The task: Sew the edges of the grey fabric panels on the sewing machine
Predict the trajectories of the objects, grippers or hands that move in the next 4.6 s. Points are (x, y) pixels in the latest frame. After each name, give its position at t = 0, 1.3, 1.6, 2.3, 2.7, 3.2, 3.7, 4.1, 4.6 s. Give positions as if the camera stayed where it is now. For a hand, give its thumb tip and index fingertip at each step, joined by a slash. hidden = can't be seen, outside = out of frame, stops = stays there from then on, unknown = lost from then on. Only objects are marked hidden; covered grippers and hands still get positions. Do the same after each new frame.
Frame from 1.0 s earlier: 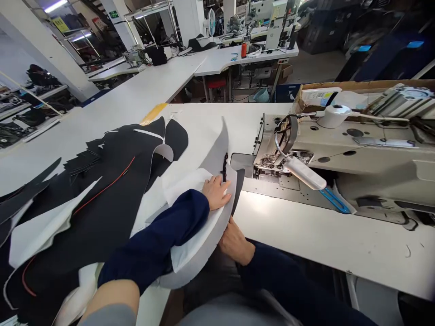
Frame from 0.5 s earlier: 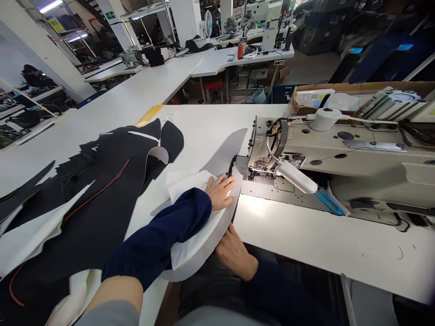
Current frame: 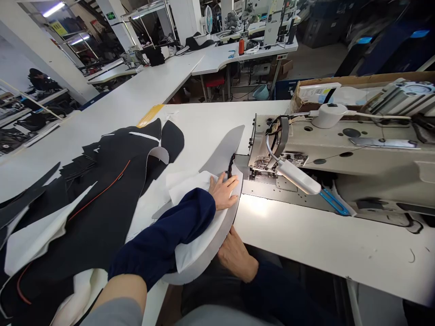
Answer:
grey-backed black panel with white lining: (207, 222) (216, 214) (217, 194) (218, 191) (221, 181) (223, 188) (225, 177) (224, 168) (225, 167)
left hand: (237, 196)/(239, 181) (250, 198)/(251, 185) (252, 236)/(241, 213) (248, 215)/(248, 195) (250, 200)/(251, 183) (239, 220)/(247, 213) (246, 206)/(248, 203) (247, 193)/(248, 193) (240, 199)/(242, 197)

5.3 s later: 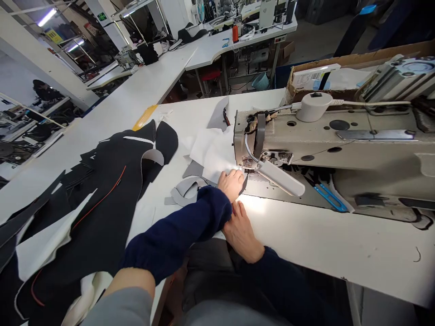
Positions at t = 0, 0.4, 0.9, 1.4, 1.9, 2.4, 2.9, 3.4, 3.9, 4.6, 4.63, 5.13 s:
grey-backed black panel with white lining: (213, 156) (214, 156) (207, 153) (206, 152) (207, 156) (208, 155) (207, 154) (207, 152) (208, 149) stops
small curved black fabric piece: (244, 183) (244, 186) (238, 189) (236, 193) (234, 198) (231, 200) (232, 199) (232, 197) (232, 193) (235, 189) stops
left hand: (239, 184)/(241, 183) (239, 189)/(238, 191) (235, 187)/(241, 181) (241, 183)/(239, 186) (238, 188)/(237, 189) (232, 188)/(242, 180) (240, 183)/(241, 184) (239, 183)/(239, 179) (241, 179)/(242, 174) (237, 180)/(243, 171) stops
right hand: (223, 221)/(220, 211) (217, 223)/(216, 209) (220, 215)/(225, 200) (221, 215)/(227, 199) (224, 216)/(230, 198) (229, 214)/(232, 199) (229, 208)/(229, 197) (227, 208)/(229, 195) (229, 200)/(231, 190) (230, 199)/(231, 190) (230, 199)/(231, 190) (231, 200)/(229, 194)

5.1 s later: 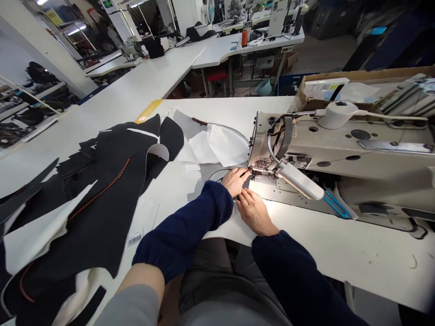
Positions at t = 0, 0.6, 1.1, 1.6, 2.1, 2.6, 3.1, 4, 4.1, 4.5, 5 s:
grey-backed black panel with white lining: (216, 147) (211, 152) (201, 172) (163, 200) (155, 199) (154, 194) (99, 230) (123, 228) (119, 233) (99, 239) (97, 245)
small curved black fabric piece: (241, 188) (234, 196) hidden hidden hidden hidden hidden hidden hidden hidden hidden
left hand: (243, 181)/(249, 172) (229, 188)/(235, 179) (205, 198)/(211, 180) (136, 237)/(135, 218) (128, 239)/(108, 223) (124, 240)/(110, 226) (46, 217)/(57, 199) (24, 165)/(40, 164) (17, 159)/(30, 159) outside (4, 151)/(30, 135)
right hand: (237, 201)/(235, 195) (248, 212)/(246, 202) (232, 212)/(232, 195) (178, 224)/(145, 229) (165, 231)/(143, 235) (163, 218)/(140, 223) (104, 167)/(102, 170) (86, 126)/(149, 140) (81, 127)/(146, 142) (31, 136)/(51, 109) unknown

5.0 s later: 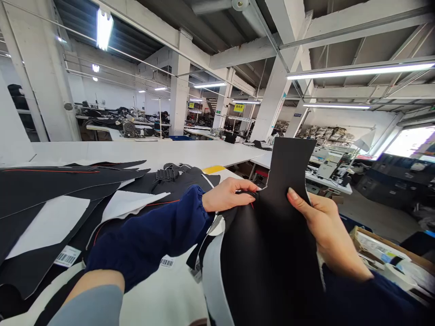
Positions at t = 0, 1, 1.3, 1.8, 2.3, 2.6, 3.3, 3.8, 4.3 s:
grey-backed black panel with white lining: (268, 254) outside outside outside outside outside outside outside outside
left hand: (254, 199)/(260, 198) (321, 319)/outside outside outside outside outside outside outside outside

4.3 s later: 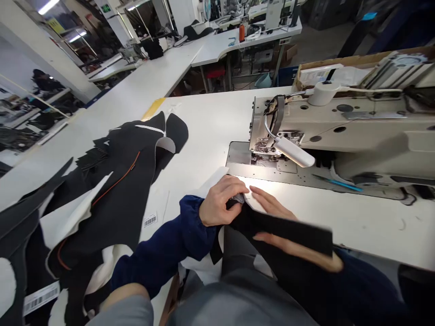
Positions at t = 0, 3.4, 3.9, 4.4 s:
grey-backed black panel with white lining: (246, 237) outside outside hidden
black panel with red piping and grey back: (112, 195) hidden hidden (121, 206)

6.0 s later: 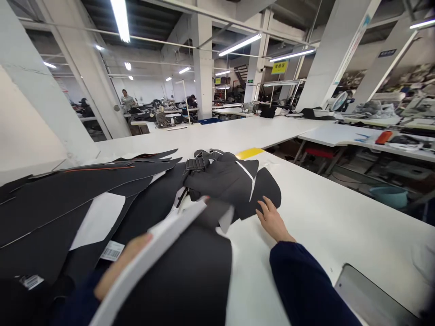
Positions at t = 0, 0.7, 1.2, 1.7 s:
black panel with red piping and grey back: hidden (261, 287) (261, 303) outside
small curved black fabric piece: (267, 190) (304, 305) (310, 322) outside
right hand: (261, 212)/(259, 208) outside outside outside

